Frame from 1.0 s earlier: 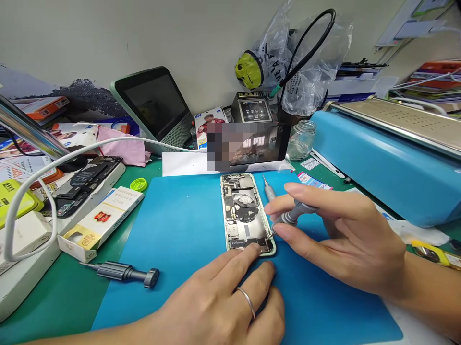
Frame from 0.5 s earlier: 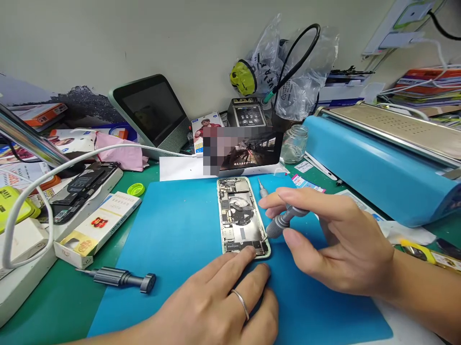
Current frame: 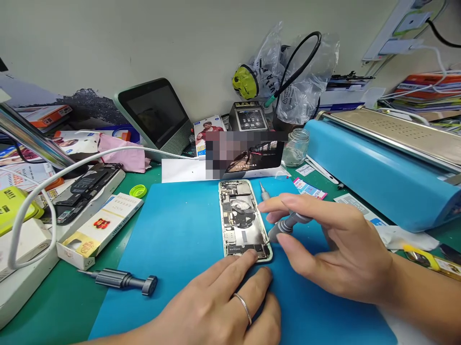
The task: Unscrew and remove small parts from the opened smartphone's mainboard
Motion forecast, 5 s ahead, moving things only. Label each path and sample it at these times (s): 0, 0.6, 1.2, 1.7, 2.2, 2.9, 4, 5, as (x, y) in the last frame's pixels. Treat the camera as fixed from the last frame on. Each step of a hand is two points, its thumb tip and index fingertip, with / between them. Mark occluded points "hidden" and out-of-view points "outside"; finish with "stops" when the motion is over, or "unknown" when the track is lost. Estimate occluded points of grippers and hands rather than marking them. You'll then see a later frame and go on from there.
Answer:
gray precision screwdriver with ringed grip: (287, 223) (288, 226) (286, 223) (286, 222) (286, 219) (290, 217) (293, 218) (284, 213)
left hand: (278, 320)/(272, 297) (278, 319)/(273, 298) (271, 314)/(273, 294) (267, 307)/(272, 292) stops
right hand: (283, 232)/(277, 197) (287, 231)/(282, 197) (283, 229)/(278, 188) (277, 234)/(276, 188) (279, 229)/(280, 186) (279, 224)/(288, 184) (281, 227)/(287, 187) (272, 223)/(278, 181)

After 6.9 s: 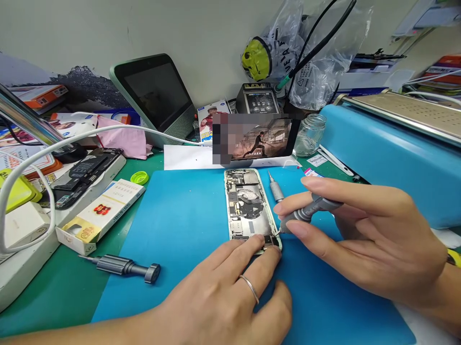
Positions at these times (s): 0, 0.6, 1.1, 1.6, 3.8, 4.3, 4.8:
gray precision screwdriver with ringed grip: (306, 212) (298, 200) (303, 202) (304, 202) hidden (318, 226) (323, 223)
left hand: (305, 341)/(282, 282) (303, 337)/(282, 281) outside/(282, 281) outside/(282, 284) (285, 323)/(276, 285) (286, 326)/(278, 282) (283, 323)/(277, 283)
right hand: (292, 219)/(299, 176) (285, 210)/(295, 165) (290, 207)/(301, 162) (291, 207)/(301, 161) unknown

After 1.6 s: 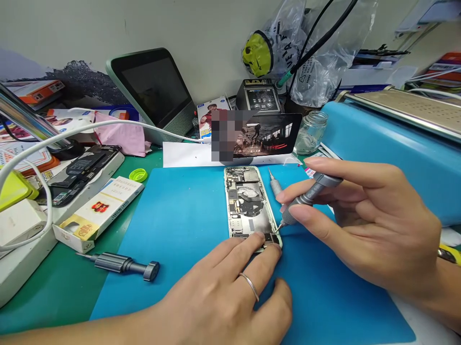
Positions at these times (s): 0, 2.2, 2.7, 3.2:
gray precision screwdriver with ringed grip: (307, 199) hidden (320, 224) (324, 221)
left hand: outside/(283, 282) (286, 321)/(277, 283) (286, 324)/(279, 280) (284, 321)/(277, 280)

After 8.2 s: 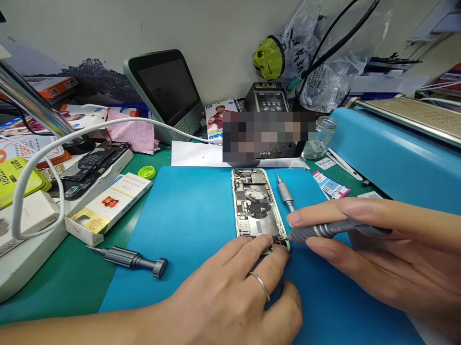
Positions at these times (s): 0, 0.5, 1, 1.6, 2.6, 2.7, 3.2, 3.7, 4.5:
gray precision screwdriver with ringed grip: hidden hidden (330, 229) (350, 200) (290, 253) (289, 254) (289, 253) (291, 259) (291, 265)
small black phone speaker module: (277, 240) (277, 240) (277, 240) hidden (263, 241) (263, 241) (270, 247) stops
left hand: (310, 333)/(291, 282) outside/(291, 283) (305, 342)/(290, 285) outside/(297, 287) (255, 269)/(264, 251) (255, 267)/(266, 252) (257, 268)/(279, 246) (258, 267)/(275, 253) (251, 265)/(274, 255)

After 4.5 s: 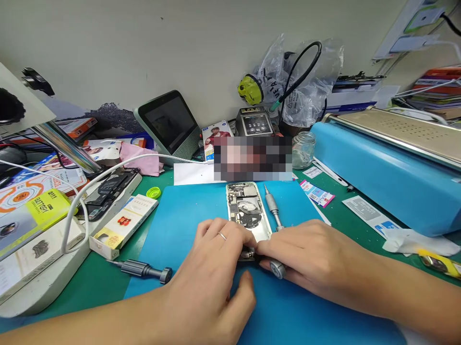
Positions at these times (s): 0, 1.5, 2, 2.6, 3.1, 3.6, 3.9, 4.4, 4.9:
gray precision screwdriver with ringed grip: (276, 267) (274, 273) (274, 274) (289, 224) (294, 192) (336, 180) (331, 182) hidden hidden
small black phone speaker module: (256, 251) (262, 243) (262, 244) (275, 215) (284, 192) stops
left hand: (241, 270)/(258, 258) (246, 275)/(260, 256) (248, 271)/(260, 250) (249, 265)/(258, 251) (251, 276)/(256, 271) outside (264, 310)/(257, 328) (259, 299)/(257, 310) (264, 298)/(251, 306)
right hand: (267, 252)/(272, 265) (269, 253)/(264, 262) (268, 252)/(259, 259) (285, 215)/(270, 212) (284, 193)/(281, 195) (304, 169)/(295, 172) (304, 176)/(295, 175) unknown

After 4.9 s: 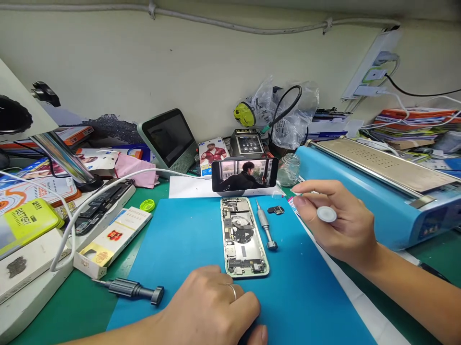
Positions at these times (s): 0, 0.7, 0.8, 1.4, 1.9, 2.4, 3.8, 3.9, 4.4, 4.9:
gray precision screwdriver with ringed grip: hidden (334, 211) (333, 210) (326, 209) (331, 220) (334, 219) (330, 201) (323, 193) (300, 204) (307, 218)

